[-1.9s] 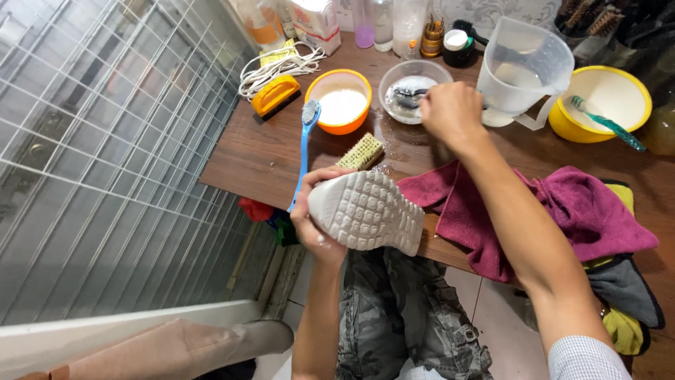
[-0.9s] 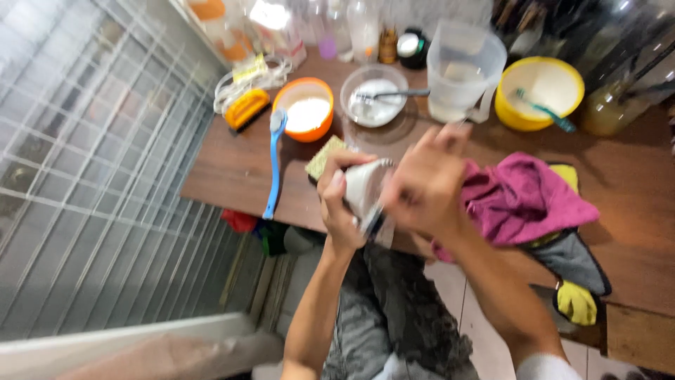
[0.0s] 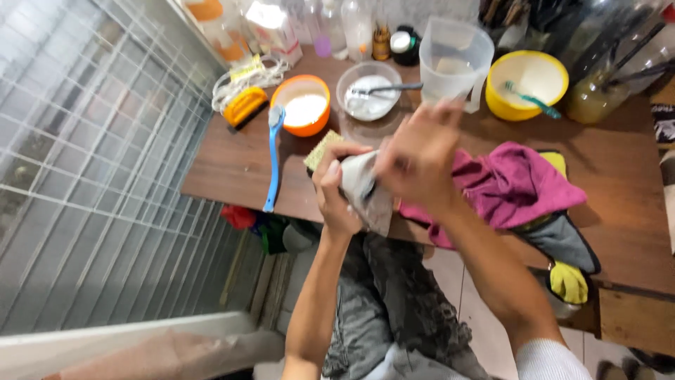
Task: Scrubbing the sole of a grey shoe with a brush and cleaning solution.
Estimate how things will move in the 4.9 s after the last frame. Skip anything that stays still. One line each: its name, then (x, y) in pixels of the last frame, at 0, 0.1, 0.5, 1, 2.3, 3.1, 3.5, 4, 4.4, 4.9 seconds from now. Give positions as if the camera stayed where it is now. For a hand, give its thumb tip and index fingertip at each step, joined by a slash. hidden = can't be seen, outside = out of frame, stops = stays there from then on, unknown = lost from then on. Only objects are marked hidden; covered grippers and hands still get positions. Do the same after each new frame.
grey shoe: (365, 192) (358, 184) (353, 185) (354, 190) (358, 201) (352, 197) (341, 196) (343, 188) (355, 192) (358, 193)
black toothbrush: (403, 160) (392, 176) (395, 174) (404, 154) (408, 130) (400, 146) (381, 176) (388, 179) (407, 151) (408, 154)
left hand: (334, 164)/(368, 152) (328, 164)/(363, 152) (320, 163)/(356, 154) (318, 169)/(350, 158) (315, 175)/(355, 168) (316, 182)/(343, 167) (313, 178)/(340, 165) (320, 171)/(348, 156) stops
right hand: (379, 139)/(408, 156) (371, 165)/(385, 179) (372, 172)/(393, 193) (382, 146)/(400, 164) (391, 123)/(406, 141) (383, 137)/(398, 154) (359, 178)/(375, 191) (363, 186)/(380, 203) (389, 146)/(404, 164) (391, 147)/(405, 164)

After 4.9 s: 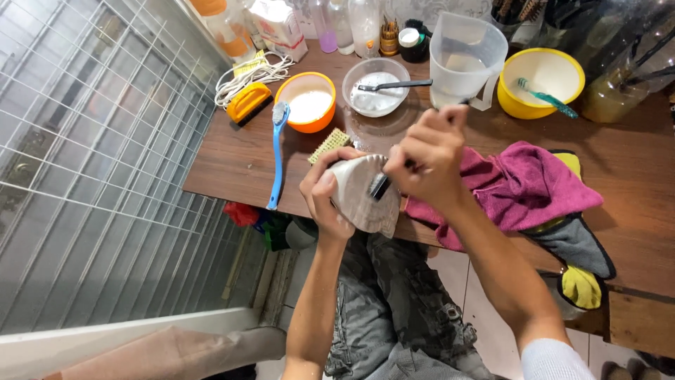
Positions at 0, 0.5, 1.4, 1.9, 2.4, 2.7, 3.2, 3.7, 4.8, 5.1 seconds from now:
grey shoe: (364, 195) (361, 196) (354, 198) (355, 196) (360, 196) (368, 195) (361, 189) (361, 185) (351, 182) (348, 183)
black toothbrush: (417, 154) (416, 141) (402, 174) (404, 160) (405, 155) (419, 147) (404, 174) (406, 177) (393, 183) (388, 184)
left hand: (329, 174)/(357, 158) (324, 175)/(351, 161) (326, 183)/(354, 168) (324, 179)/(357, 165) (327, 173)/(359, 160) (335, 170)/(365, 158) (337, 165)/(364, 153) (335, 162)/(358, 149) (320, 160)/(345, 145) (318, 166)/(348, 152)
right hand: (398, 146)/(413, 164) (394, 136)/(413, 155) (380, 173)/(396, 191) (380, 163)/(398, 177) (386, 154)/(403, 171) (398, 142)/(409, 161) (377, 173)/(397, 194) (378, 181)/(394, 197) (364, 186)/(380, 202) (369, 189)/(385, 205)

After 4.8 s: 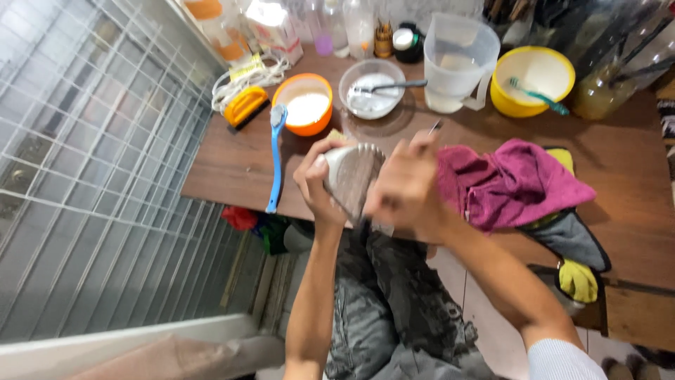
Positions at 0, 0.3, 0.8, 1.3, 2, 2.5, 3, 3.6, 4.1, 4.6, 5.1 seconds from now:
grey shoe: (354, 182) (351, 183) (349, 193) (354, 203) (355, 206) (355, 210) (345, 204) (352, 204) (353, 201) (337, 201) (332, 194)
black toothbrush: (395, 183) (390, 184) (394, 182) (417, 135) (409, 138) (395, 153) (387, 162) (407, 134) (406, 146) (410, 96) (400, 96)
left hand: (324, 160)/(348, 146) (323, 166)/(351, 153) (318, 175)/(348, 162) (306, 192)/(337, 174) (308, 191)/(340, 178) (301, 195)/(337, 178) (298, 188)/(331, 176) (305, 192)/(337, 176) (306, 189)/(336, 171) (273, 197)/(303, 175) (265, 183)/(295, 169)
right hand: (367, 186)/(383, 201) (371, 189)/(387, 204) (372, 184)/(389, 199) (403, 126)/(415, 145) (390, 136)/(407, 150) (372, 150)/(389, 166) (366, 168)/(384, 179) (388, 132)/(403, 147) (384, 142)/(401, 157) (392, 95)/(396, 95) (394, 98)/(391, 97)

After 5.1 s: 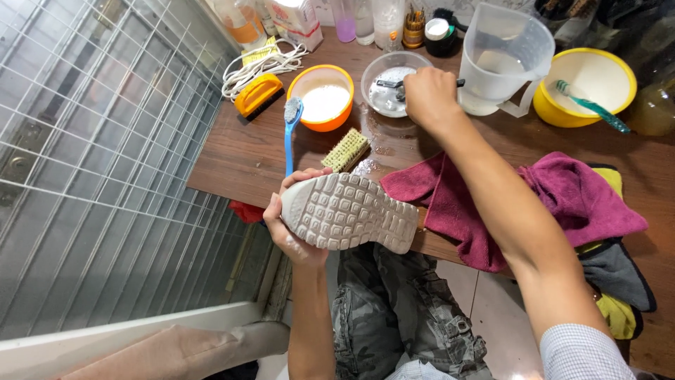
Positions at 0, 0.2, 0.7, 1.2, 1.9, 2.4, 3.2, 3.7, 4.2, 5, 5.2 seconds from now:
grey shoe: (348, 212) (348, 211) (359, 215) (371, 214) (374, 214) (380, 216) (386, 212) (384, 214) (383, 210) (375, 205) (377, 207)
black toothbrush: (427, 93) (417, 91) (406, 159) (421, 156) (418, 168) (432, 160) (444, 169) (446, 167) (444, 174) (425, 198) (433, 182)
left hand: (274, 196)/(308, 181) (277, 192)/(310, 178) (295, 195)/(325, 177) (311, 194)/(347, 174) (321, 188)/(359, 174) (330, 188)/(369, 172) (343, 182)/(373, 164) (338, 187)/(370, 168) (337, 180)/(368, 163) (328, 182)/(356, 161) (328, 182)/(356, 162)
right hand: (421, 94)/(417, 93) (400, 92)/(407, 89) (372, 162)/(403, 164) (396, 164)/(412, 168) (396, 168)/(412, 180) (409, 158)/(423, 172) (418, 166)/(436, 181) (419, 165)/(435, 180) (418, 170)/(435, 189) (394, 198)/(414, 215) (406, 184)/(424, 198)

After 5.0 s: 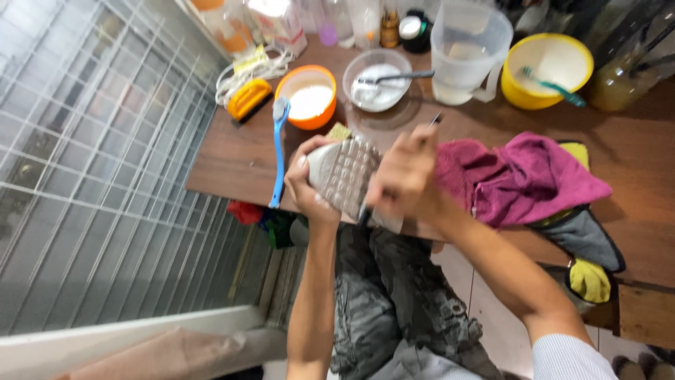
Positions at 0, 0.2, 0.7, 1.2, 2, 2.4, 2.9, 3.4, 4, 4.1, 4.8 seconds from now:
grey shoe: (351, 179) (353, 182) (349, 177) (356, 189) (353, 196) (347, 194) (354, 199) (356, 200) (351, 201) (349, 200) (345, 198)
black toothbrush: (398, 173) (405, 158) (402, 165) (403, 162) (428, 129) (402, 164) (423, 132) (418, 134) (409, 146) (403, 157) (421, 89)
left hand: (307, 160)/(332, 141) (307, 160)/(333, 142) (302, 159)/(327, 142) (305, 168)/(336, 150) (296, 179)/(329, 160) (295, 178)/(321, 160) (333, 175)/(328, 167) (334, 177)/(330, 167) (320, 182)/(320, 175) (324, 183)/(323, 176) (299, 188)/(300, 175)
right hand: (370, 174)/(390, 190) (380, 162)/(399, 175) (374, 174)/(392, 185) (379, 159)/(398, 166) (410, 122)/(424, 141) (366, 171)/(389, 179) (400, 131)/(414, 145) (397, 133)/(410, 147) (387, 146)/(403, 158) (375, 163)/(392, 173) (402, 88)/(407, 85)

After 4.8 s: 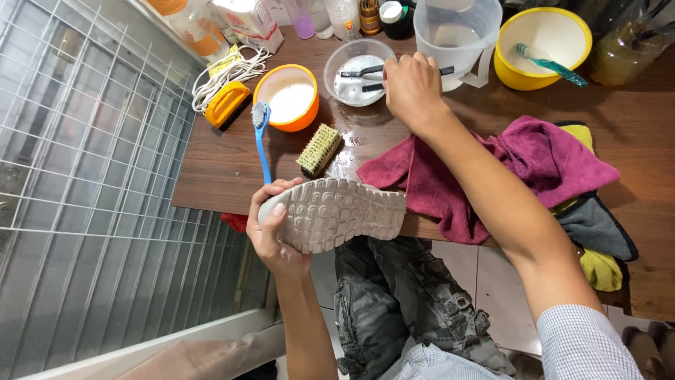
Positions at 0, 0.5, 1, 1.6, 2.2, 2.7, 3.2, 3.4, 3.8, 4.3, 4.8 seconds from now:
grey shoe: (333, 214) (327, 212) (312, 205) (314, 215) (314, 216) (313, 214) (314, 212) (315, 211) (313, 210) (318, 213) (319, 217)
black toothbrush: (408, 79) (389, 85) (380, 123) (367, 162) (371, 145) (362, 176) (368, 171) (367, 163) (358, 184) (370, 147) (369, 143)
left hand: (282, 210)/(283, 194) (276, 200)/(277, 189) (264, 179)/(268, 165) (283, 192)/(273, 180) (282, 192)/(272, 183) (280, 192)/(272, 184) (282, 190)/(274, 179) (283, 192)/(276, 182) (282, 189)/(278, 180) (282, 191)/(275, 180) (284, 195)/(277, 186)
right hand: (388, 79)/(393, 76) (379, 88)/(379, 84) (376, 124)/(376, 144) (337, 171)/(357, 180) (341, 153)/(362, 160) (326, 190)/(350, 184) (335, 181)/(357, 189) (333, 180)/(355, 188) (331, 194)/(347, 202) (339, 155)/(357, 167) (340, 151)/(361, 161)

